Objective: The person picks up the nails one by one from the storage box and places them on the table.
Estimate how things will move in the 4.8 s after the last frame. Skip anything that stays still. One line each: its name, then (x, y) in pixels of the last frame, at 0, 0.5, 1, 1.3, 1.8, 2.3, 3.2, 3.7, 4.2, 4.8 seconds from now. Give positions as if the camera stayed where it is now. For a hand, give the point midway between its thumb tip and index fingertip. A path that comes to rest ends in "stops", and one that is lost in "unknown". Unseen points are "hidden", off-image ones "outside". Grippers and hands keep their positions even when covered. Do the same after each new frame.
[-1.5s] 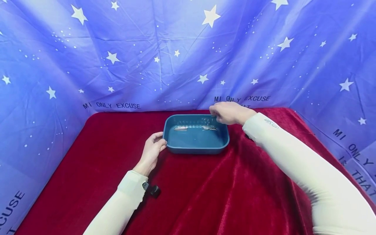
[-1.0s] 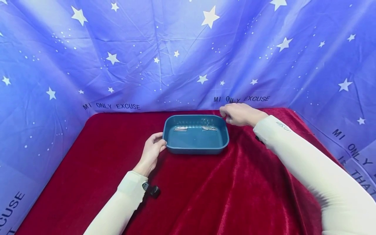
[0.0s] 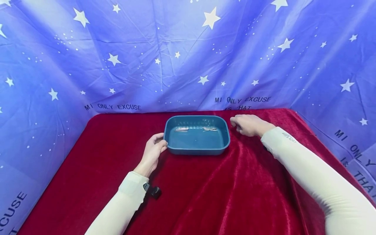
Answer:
right hand: (243, 128) (243, 132) (243, 132) (242, 132) (242, 132) (243, 133) (244, 128) (243, 122) (237, 118) (226, 113)

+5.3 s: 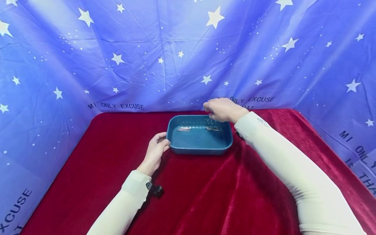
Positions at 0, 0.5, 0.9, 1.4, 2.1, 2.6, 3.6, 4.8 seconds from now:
right hand: (215, 114) (204, 117) (197, 119) (190, 124) (188, 129) (186, 130) (184, 131) (186, 133)

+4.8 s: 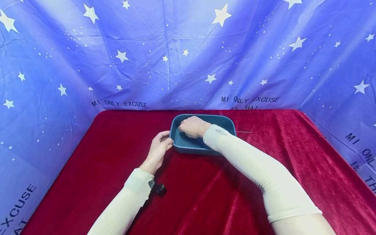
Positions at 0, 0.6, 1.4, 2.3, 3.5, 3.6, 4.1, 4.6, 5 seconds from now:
thin silver nail: hidden hidden (182, 130) (188, 122) (215, 115) (218, 115) (230, 115) (238, 117) (241, 121)
right hand: (189, 132) (189, 133) (190, 132) (196, 124) (223, 116) (226, 116) (239, 116) (247, 118) (250, 123)

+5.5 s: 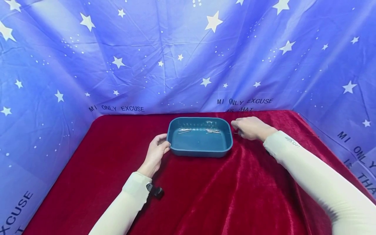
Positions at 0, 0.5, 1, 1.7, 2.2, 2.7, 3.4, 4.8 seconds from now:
thin silver nail: (236, 129) (237, 134) (237, 136) (238, 136) (238, 137) (238, 137) (241, 137) (241, 137)
right hand: (245, 131) (244, 135) (246, 137) (246, 137) (246, 137) (246, 136) (246, 131) (228, 119)

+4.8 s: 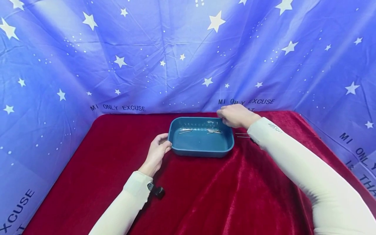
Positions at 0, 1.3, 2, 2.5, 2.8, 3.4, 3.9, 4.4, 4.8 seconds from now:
right hand: (229, 119) (205, 121) (194, 127) (189, 132) stops

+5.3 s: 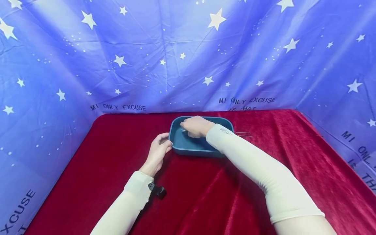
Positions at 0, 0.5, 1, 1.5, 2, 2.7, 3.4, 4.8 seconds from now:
thin silver nail: (184, 130) (189, 127) (196, 122) (208, 120) (220, 120) (235, 124) (241, 132) (242, 139)
right hand: (191, 131) (196, 129) (204, 123) (217, 121) (228, 121) (244, 127) (250, 135) (250, 140)

